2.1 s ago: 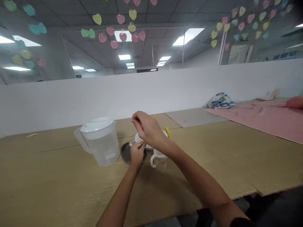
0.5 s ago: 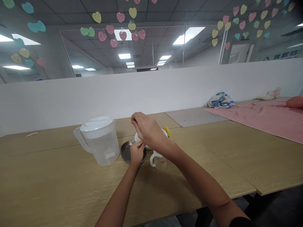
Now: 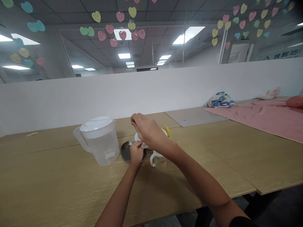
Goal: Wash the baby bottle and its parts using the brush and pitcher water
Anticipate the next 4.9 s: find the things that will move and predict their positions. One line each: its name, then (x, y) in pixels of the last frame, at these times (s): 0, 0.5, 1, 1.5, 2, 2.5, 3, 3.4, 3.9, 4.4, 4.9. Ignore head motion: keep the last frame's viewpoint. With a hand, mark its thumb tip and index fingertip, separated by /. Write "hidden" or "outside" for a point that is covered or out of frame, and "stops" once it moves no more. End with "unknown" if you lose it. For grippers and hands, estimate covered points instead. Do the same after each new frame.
right hand: (135, 124)/(133, 128) (136, 122)/(133, 125) (137, 121)/(134, 124) (137, 120)/(134, 123) (138, 120)/(135, 123) (139, 120)/(135, 123) (140, 119)/(136, 122) (141, 118)/(137, 121) (144, 116)/(139, 118) (142, 119)/(136, 121) (143, 115)/(137, 117)

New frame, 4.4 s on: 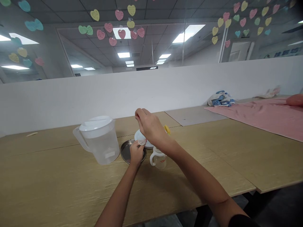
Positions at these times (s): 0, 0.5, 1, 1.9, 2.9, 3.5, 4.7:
thin wire straw brush: hidden (141, 127) hidden hidden (142, 130) (141, 131) (141, 135)

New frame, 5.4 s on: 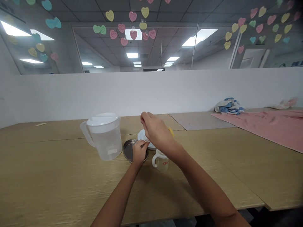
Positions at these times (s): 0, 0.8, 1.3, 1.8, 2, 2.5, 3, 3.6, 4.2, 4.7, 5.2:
thin wire straw brush: hidden hidden hidden hidden hidden hidden hidden (156, 113) (164, 134) (163, 138) (164, 137)
clear bottle nipple with straw: (147, 141) (144, 143) (145, 143) (144, 144) (144, 144) (144, 144) (144, 142) (148, 141) (151, 137) (155, 120) (154, 130)
left hand: (148, 142)/(149, 147) (147, 143)/(149, 147) (146, 143)/(148, 147) (147, 143)/(148, 147) (147, 143)/(148, 147) (146, 143)/(147, 147) (147, 141)/(147, 147) (149, 142)/(150, 145) (150, 138)/(151, 141) (156, 124)/(156, 127) (162, 135)/(164, 134)
right hand: (146, 122)/(142, 125) (145, 127)/(141, 130) (147, 130)/(142, 132) (149, 134)/(143, 135) (149, 135)/(143, 135) (146, 139)/(141, 139) (146, 134)/(141, 133) (168, 107)/(162, 103) (173, 134)/(170, 133) (171, 138)/(167, 138) (171, 138)/(167, 138)

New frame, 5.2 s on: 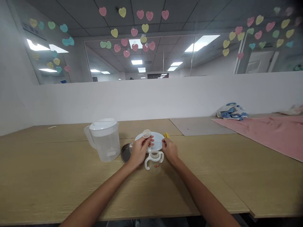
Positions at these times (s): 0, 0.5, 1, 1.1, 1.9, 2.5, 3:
thin wire straw brush: (158, 141) (158, 142) (156, 142) (156, 142) (156, 143) (151, 143) (146, 143)
clear bottle nipple with straw: (147, 134) (144, 141) (154, 147) (155, 149) (155, 150) (150, 151) hidden
baby bottle with white handles: (155, 162) (155, 162) (155, 162) (155, 162) (155, 162) (150, 161) (147, 165)
white screw collar ring: (136, 156) (136, 156) (136, 156) (136, 156) (137, 155) (143, 149) (144, 156)
left hand: (151, 138)/(154, 138) (149, 141)/(152, 140) (154, 152)/(158, 151) (154, 154)/(159, 150) (137, 153)/(136, 154) (139, 153)/(140, 149) (139, 150)/(142, 151)
right hand: (164, 142)/(162, 142) (165, 143)/(162, 142) (165, 142)/(162, 141) (165, 142)/(162, 141) (165, 143)/(162, 141) (148, 160)/(147, 144) (143, 161)/(143, 150)

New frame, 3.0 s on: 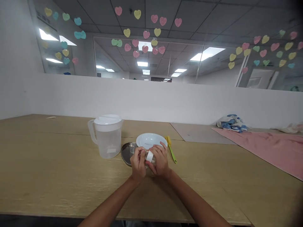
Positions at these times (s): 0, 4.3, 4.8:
clear bottle nipple with straw: hidden (148, 146) (153, 144)
baby bottle with white handles: (151, 166) (146, 161) (150, 161)
white screw collar ring: (150, 156) (146, 151) (155, 146)
right hand: (148, 161)/(148, 150) (145, 152)/(150, 147) (153, 149)/(158, 141)

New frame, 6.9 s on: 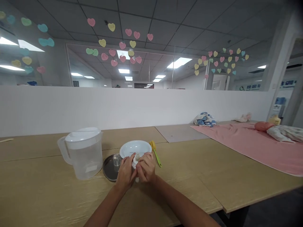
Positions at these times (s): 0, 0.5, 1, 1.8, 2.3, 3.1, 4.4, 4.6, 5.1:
clear plastic bottle cap: (117, 161) (117, 161) (117, 161) (117, 161) (117, 160) (130, 155) (136, 157) stops
left hand: (136, 166)/(135, 154) (141, 167)/(135, 151) (138, 166)/(134, 152) (138, 168)/(135, 153) (118, 158)/(118, 155) (131, 161)/(127, 157) (134, 163)/(137, 152) stops
right hand: (140, 165)/(138, 167) (140, 161)/(139, 149) (133, 160)/(139, 157) (134, 160)/(139, 155) (133, 161)/(138, 154) (132, 162)/(140, 148) (135, 161)/(136, 160) stops

